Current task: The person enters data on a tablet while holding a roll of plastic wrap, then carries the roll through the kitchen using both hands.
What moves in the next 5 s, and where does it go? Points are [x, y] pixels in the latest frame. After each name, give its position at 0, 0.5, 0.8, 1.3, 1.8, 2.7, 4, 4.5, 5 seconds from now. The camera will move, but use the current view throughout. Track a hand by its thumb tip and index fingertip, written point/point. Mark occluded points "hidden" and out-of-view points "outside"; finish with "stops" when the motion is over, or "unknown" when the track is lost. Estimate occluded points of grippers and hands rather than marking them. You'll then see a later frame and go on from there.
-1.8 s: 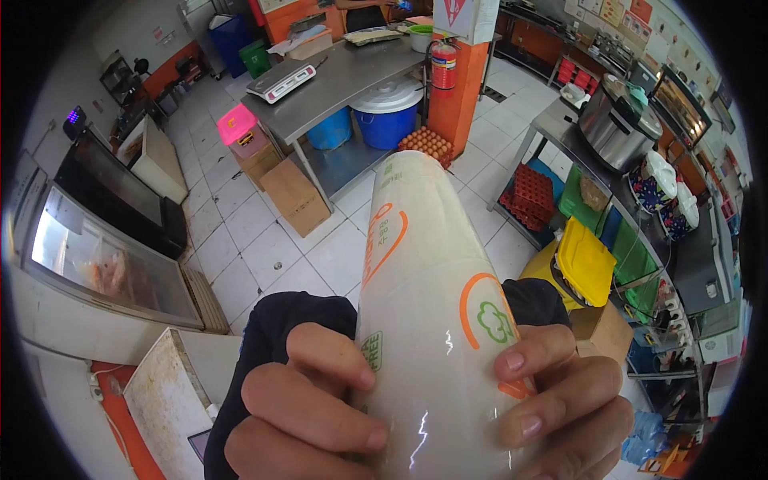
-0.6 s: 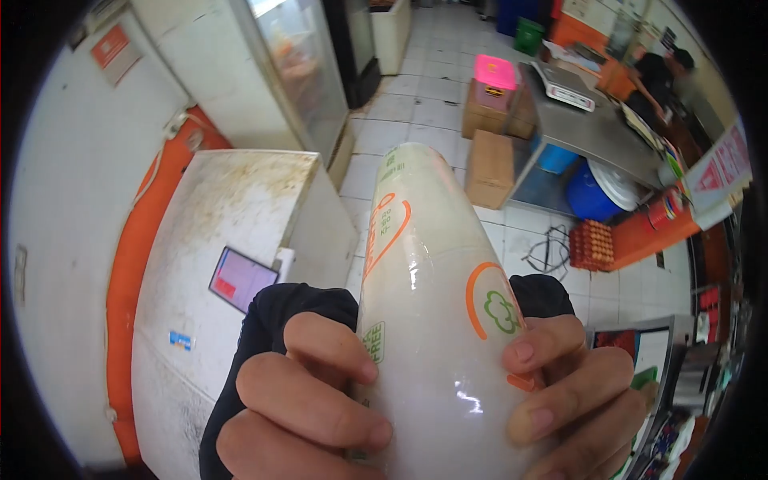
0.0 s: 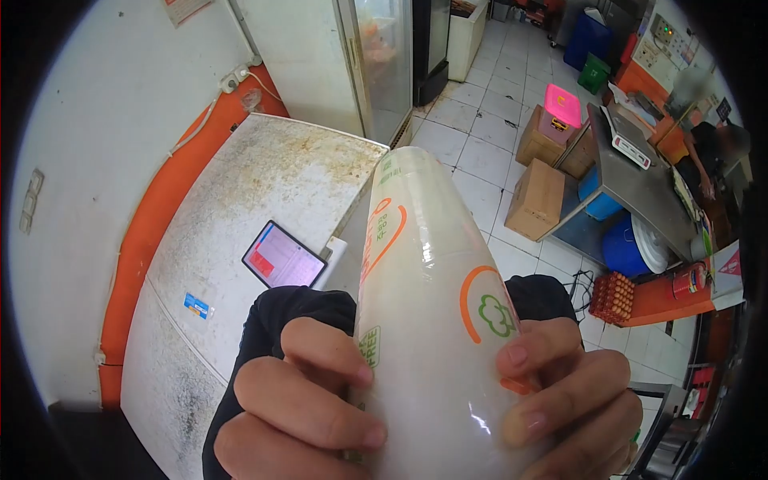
white plastic wrap roll with orange and green print: [432, 314] [547, 168] [628, 129] [631, 102] [529, 33] [401, 12] [630, 166] [692, 330] outside
left hand: outside [611, 249]/[567, 258] [679, 150]/[662, 157] [671, 113]/[664, 113] [536, 13]/[535, 38] outside/[367, 19] [670, 193]/[649, 225] unknown
right hand: [569, 451]/[548, 441] [644, 242]/[626, 273] [681, 171]/[676, 198] [678, 140]/[673, 139] [595, 53]/[589, 63] [464, 8]/[460, 28] [699, 265]/[680, 273] [703, 411]/[689, 415] unknown

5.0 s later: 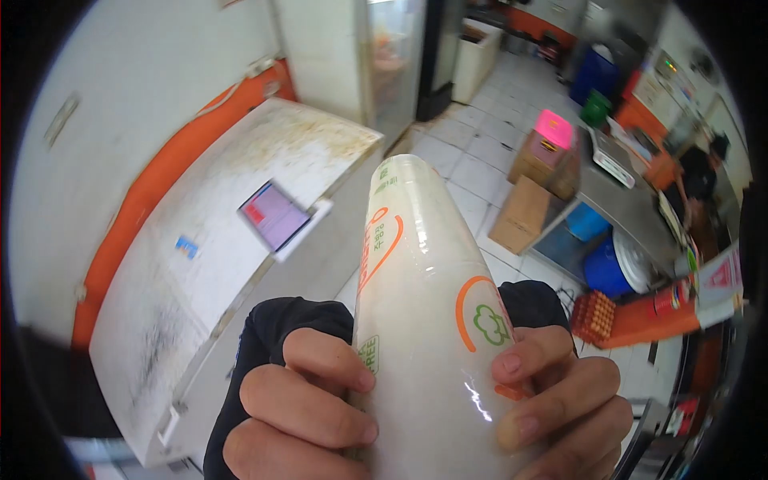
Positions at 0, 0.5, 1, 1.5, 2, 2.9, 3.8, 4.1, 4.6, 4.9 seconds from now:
white plastic wrap roll with orange and green print: [431, 320] hidden hidden hidden [74, 326] [62, 290] [116, 284] [238, 391] [557, 431] [610, 285]

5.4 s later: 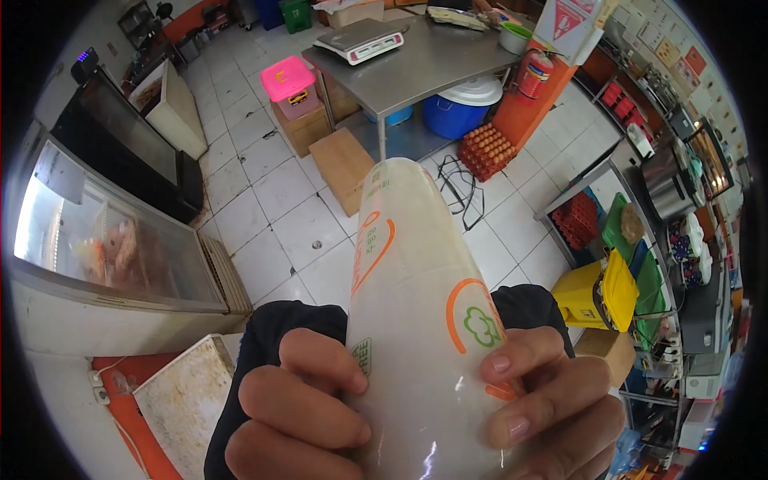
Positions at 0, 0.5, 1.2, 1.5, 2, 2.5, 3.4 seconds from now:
white plastic wrap roll with orange and green print: [422, 323] [283, 124] [479, 61] [606, 89] [674, 137] [675, 137] [698, 172]
left hand: outside [112, 224]/[159, 205] [425, 21]/[460, 48] [649, 98]/[636, 104] [688, 138]/[676, 141] [697, 143]/[695, 144] [713, 170]/[710, 169]
right hand: [532, 460]/[531, 440] [282, 238]/[264, 186] [566, 102]/[560, 141] [667, 137]/[658, 160] [705, 177]/[699, 184] [704, 170]/[700, 175] [721, 208]/[719, 212]

